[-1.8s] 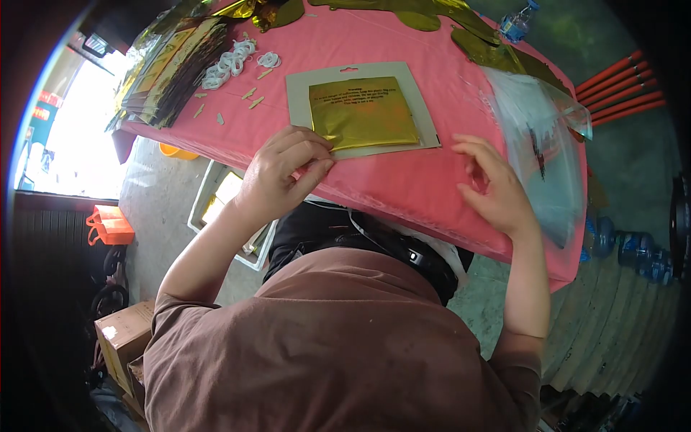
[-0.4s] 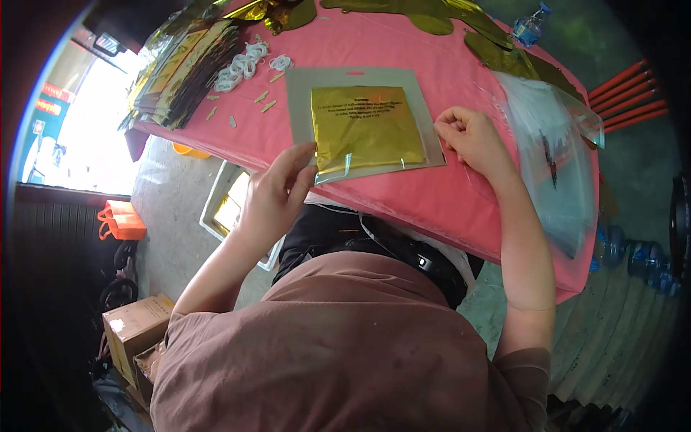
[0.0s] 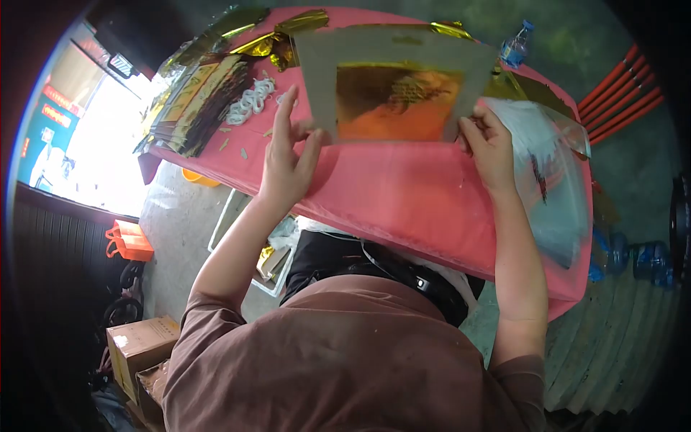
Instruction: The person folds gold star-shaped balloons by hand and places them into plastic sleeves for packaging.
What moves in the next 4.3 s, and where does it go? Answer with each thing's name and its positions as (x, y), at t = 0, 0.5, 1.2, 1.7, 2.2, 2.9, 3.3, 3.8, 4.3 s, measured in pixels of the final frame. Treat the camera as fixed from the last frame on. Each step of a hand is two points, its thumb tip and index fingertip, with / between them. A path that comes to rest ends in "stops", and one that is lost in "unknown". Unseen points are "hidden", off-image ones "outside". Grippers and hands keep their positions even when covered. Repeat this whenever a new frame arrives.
packaged gold balloon in plastic sleeve with card: (395, 89) (398, 100) (387, 136) (390, 154) (394, 153) (398, 121) (250, 148) (259, 254) (247, 217)
left hand: (318, 133)/(302, 97) (333, 110)/(339, 100) (342, 112)/(348, 109) (356, 124)/(358, 121) (351, 121)/(357, 119) (361, 162)/(376, 158) (209, 186)/(219, 172) (240, 265)/(244, 260) (259, 213)/(263, 215)
right hand: (457, 123)/(454, 119) (456, 126)/(455, 129) (441, 139)/(434, 131) (427, 132)/(423, 125) (436, 129)/(433, 121) (475, 109)/(452, 102) (475, 113)/(450, 121) (468, 117)/(448, 126) (466, 119)/(445, 128)

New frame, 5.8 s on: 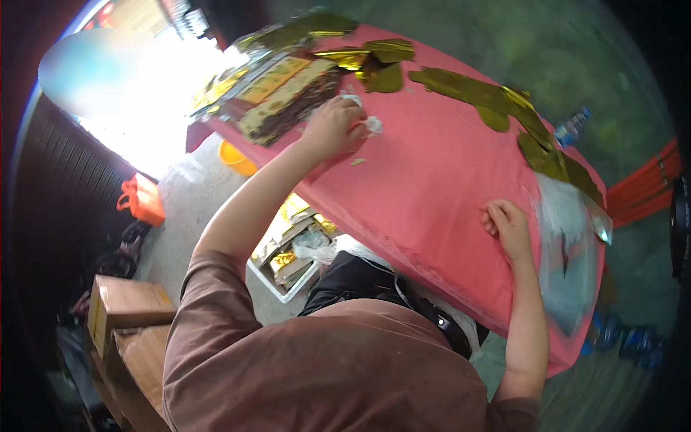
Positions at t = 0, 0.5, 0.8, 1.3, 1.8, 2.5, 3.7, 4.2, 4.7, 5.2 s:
gold foil letter A balloon: hidden hidden hidden (370, 54) (450, 76) (455, 117) outside outside (435, 170) (441, 204)
bunch of crumpled gold foil letter balloons: (374, 62) (374, 62) (374, 62) (373, 54) (460, 73) (469, 124) (460, 109) (499, 130) (612, 120) (553, 76)
left hand: (362, 129)/(362, 119) (497, 168)/(500, 162) (484, 153)/(486, 148) (391, 82)/(386, 80) (482, 103)/(472, 85) (476, 140)/(463, 135) unknown
right hand: (490, 204)/(482, 207) (493, 206)/(489, 206) (492, 153)/(494, 147) (474, 152)/(478, 142) (490, 138)/(486, 137) (498, 135)/(491, 134) (526, 156)/(523, 151) (565, 141)/(559, 126) (649, 103)/(641, 87) unknown

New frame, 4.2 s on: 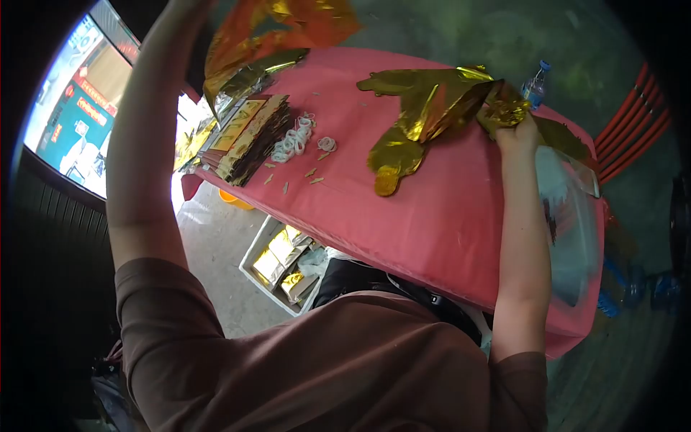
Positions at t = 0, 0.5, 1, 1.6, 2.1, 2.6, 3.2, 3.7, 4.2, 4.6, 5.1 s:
gold foil letter A balloon: (275, 27) (374, 176) (408, 203) (398, 181) stops
bunch of crumpled gold foil letter balloons: (448, 113) (558, 62) (472, 43) (441, 13) (421, 35) (323, 69) (321, 41) (322, 24) (321, 36) (341, 51) (346, 54)
gold foil letter F balloon: (405, 83) (405, 83) (405, 83) (405, 83) (405, 83) (405, 83) (405, 83) (405, 83) (405, 83) (405, 83) (406, 48)
left hand: outside (482, 248)/(480, 232) (420, 193)/(415, 161) (348, 76)/(410, 85) (338, 48)/(356, 47) (268, 58)/(276, 54) outside outside outside (336, 70)/(334, 66) (397, 97)/(396, 96)
right hand: (520, 103)/(511, 89) (591, 26)/(579, 11) outside outside (466, 30)/(456, 21) (416, 146)/(414, 140) (414, 160)/(412, 154) stops

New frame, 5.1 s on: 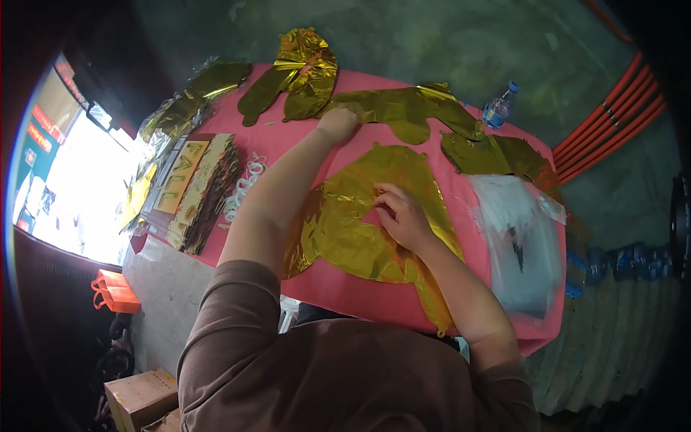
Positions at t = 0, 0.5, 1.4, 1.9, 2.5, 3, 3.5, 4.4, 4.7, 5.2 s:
gold foil letter F balloon: (402, 108) (411, 109) (411, 107) (480, 89) (381, 198) (375, 203) (394, 195) (378, 226) (383, 228) (383, 228)
left hand: (355, 125)/(353, 123) (364, 108)/(353, 112) (392, 107)/(396, 100) (375, 166)/(379, 154) (375, 194)/(389, 173) (347, 188)/(369, 164) (360, 186)/(369, 161) (362, 183)/(368, 164) unknown
right hand: (380, 209)/(379, 203) (381, 211)/(380, 206) (410, 116)/(413, 112) (506, 89)/(500, 93) (414, 260)/(423, 263) (400, 228)/(396, 211) (377, 204)/(387, 171) (399, 331)/(376, 313) (374, 241)/(374, 210) (366, 243)/(371, 204)

